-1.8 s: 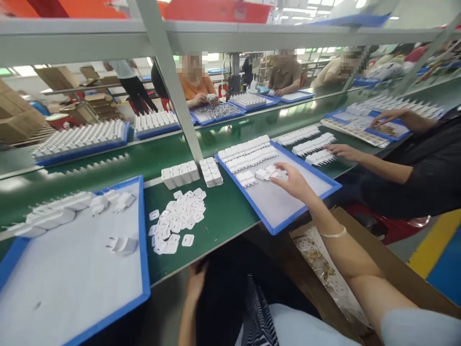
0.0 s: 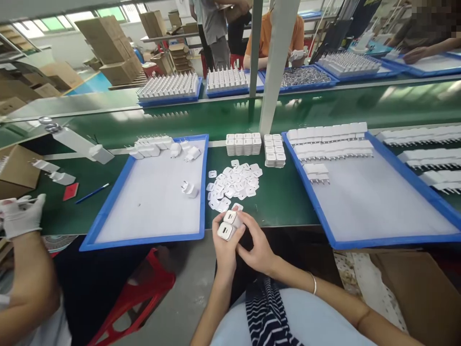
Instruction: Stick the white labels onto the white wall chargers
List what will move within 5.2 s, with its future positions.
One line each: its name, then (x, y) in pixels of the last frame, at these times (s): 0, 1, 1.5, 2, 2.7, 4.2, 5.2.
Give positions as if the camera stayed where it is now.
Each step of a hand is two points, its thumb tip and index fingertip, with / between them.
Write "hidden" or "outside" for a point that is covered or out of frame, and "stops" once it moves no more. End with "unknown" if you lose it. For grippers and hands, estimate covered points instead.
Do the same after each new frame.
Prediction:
pair of white wall chargers: (230, 226) (226, 225) (227, 223) (236, 220) (256, 232) (263, 237) (262, 237)
white square label: hidden hidden (241, 172) (245, 202) (269, 205) (279, 223) (276, 225)
left hand: (243, 225)/(227, 215) (229, 224)/(228, 210) (230, 221)/(230, 208) (238, 216)/(241, 203) (277, 238)/(274, 214) (276, 236)/(285, 211) (273, 235)/(282, 213)
right hand: (238, 240)/(239, 214) (245, 179)/(243, 176) (247, 171)/(246, 178) (259, 208)/(245, 205) (275, 207)/(274, 202) (282, 226)/(277, 215) (278, 225)/(272, 217)

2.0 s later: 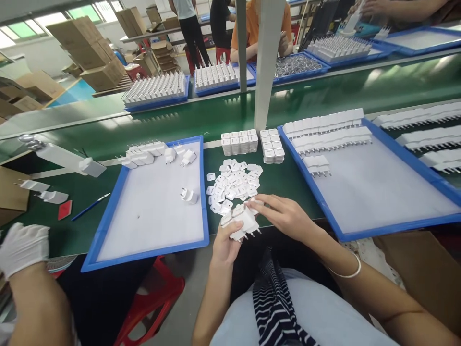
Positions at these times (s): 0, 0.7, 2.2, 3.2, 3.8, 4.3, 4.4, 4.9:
pair of white wall chargers: (240, 222) (268, 229) (277, 235) (275, 235) (276, 236) (271, 233) (269, 233) (267, 244)
white square label: (249, 204) (273, 205) (287, 225) (283, 226) (284, 226) (279, 225) (277, 225) (277, 242)
left hand: (242, 220)/(244, 206) (285, 239)/(279, 213) (284, 237)/(292, 211) (281, 236)/(288, 213) (282, 237)/(289, 212) (277, 236)/(282, 213) (276, 235)/(281, 212) (284, 259)/(284, 230)
right hand: (263, 209)/(248, 207) (279, 206)/(278, 202) (291, 228)/(283, 216) (285, 226)/(278, 218) (286, 226)/(293, 214) (279, 224)/(294, 215) (276, 225)/(291, 216) (275, 215)/(279, 217)

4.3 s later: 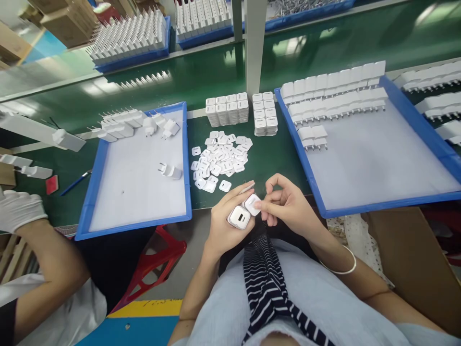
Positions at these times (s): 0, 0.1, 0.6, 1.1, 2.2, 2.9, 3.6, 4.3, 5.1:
pair of white wall chargers: (245, 212) (243, 212) (239, 223) (237, 215) (239, 221) (242, 222) (246, 223) (247, 221) (244, 224)
white square label: (253, 205) (252, 205) (250, 221) (247, 212) hidden hidden hidden hidden hidden
white square label: hidden hidden (249, 199) (248, 192) (240, 221) (241, 221) (245, 224) (248, 222) (244, 224)
left hand: (253, 214)/(258, 193) (252, 214)/(257, 193) (255, 237)/(258, 210) (254, 227)/(253, 202) (259, 222)/(259, 198) (257, 221)/(261, 204) (255, 222)/(264, 213) (259, 223)/(263, 206) (262, 226)/(265, 207)
right hand: (252, 205)/(271, 195) (249, 205)/(268, 195) (250, 195)/(255, 197) (251, 192)/(245, 182) (245, 220)/(232, 214) (242, 220)/(249, 220) (244, 224)/(258, 210) (252, 223)/(249, 218) (247, 222)/(250, 222)

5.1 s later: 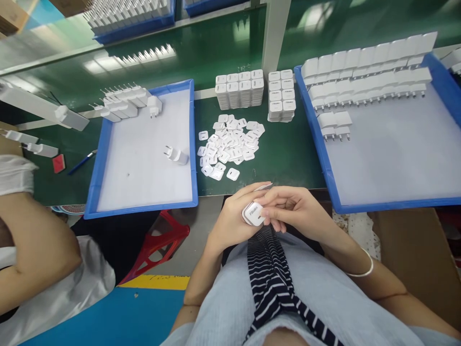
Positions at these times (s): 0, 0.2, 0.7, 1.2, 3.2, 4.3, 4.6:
pair of white wall chargers: (252, 213) (253, 214) (259, 217) (262, 215) (143, 182) (157, 181) (157, 181)
pair of white wall chargers: (335, 124) (335, 124) (335, 124) (335, 124) (322, 119) (372, 134) (296, 166)
left hand: (271, 216)/(277, 197) (272, 217)/(277, 199) (272, 219)/(278, 200) (274, 219)/(283, 199) (191, 167)/(169, 183) (265, 187)/(267, 166) (308, 183)/(296, 143)
right hand: (258, 212)/(260, 212) (258, 216)/(264, 205) (261, 220)/(275, 201) (264, 216)/(274, 200) (308, 118)/(322, 95) (342, 148)/(387, 114) (276, 185)/(329, 163)

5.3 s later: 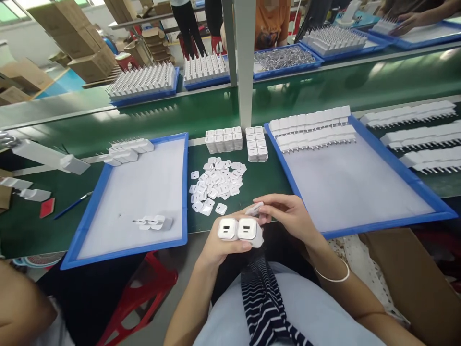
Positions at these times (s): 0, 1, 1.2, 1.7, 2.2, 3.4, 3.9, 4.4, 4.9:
white square label: (254, 209) (253, 223) (253, 223) (252, 224) (245, 224) (246, 214) stops
white square label: hidden hidden hidden hidden hidden (248, 224) (241, 232) stops
left hand: (255, 247)/(261, 221) (253, 232)/(253, 211) (252, 232)/(253, 212) (254, 233)/(253, 213) (252, 235)/(247, 212) (256, 231)/(249, 208) stops
right hand: (258, 208)/(254, 203) (256, 224)/(251, 214) (253, 224)/(252, 209) (251, 225)/(256, 210) (254, 217)/(252, 210) (253, 222)/(248, 216) (244, 231)/(242, 227) (244, 229)/(242, 230) (243, 230)/(241, 226)

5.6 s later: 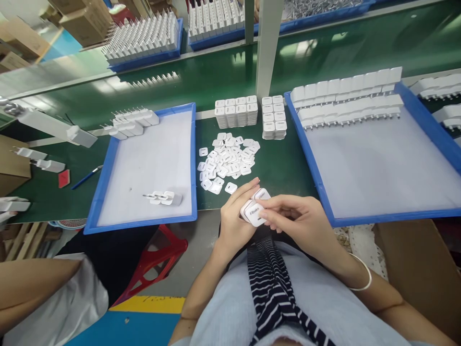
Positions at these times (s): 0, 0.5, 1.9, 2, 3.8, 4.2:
pair of white wall chargers: (254, 209) (252, 208) (258, 210) (260, 208) (144, 152) hidden
left hand: (262, 207)/(261, 188) (265, 210)/(264, 188) (270, 210)/(271, 191) (273, 211)/(272, 192) (189, 150)/(187, 148) unknown
right hand: (260, 215)/(255, 211) (255, 212)/(253, 206) (259, 211)/(275, 204) (259, 209)/(274, 203) (289, 192)/(286, 193) (299, 208)/(297, 211)

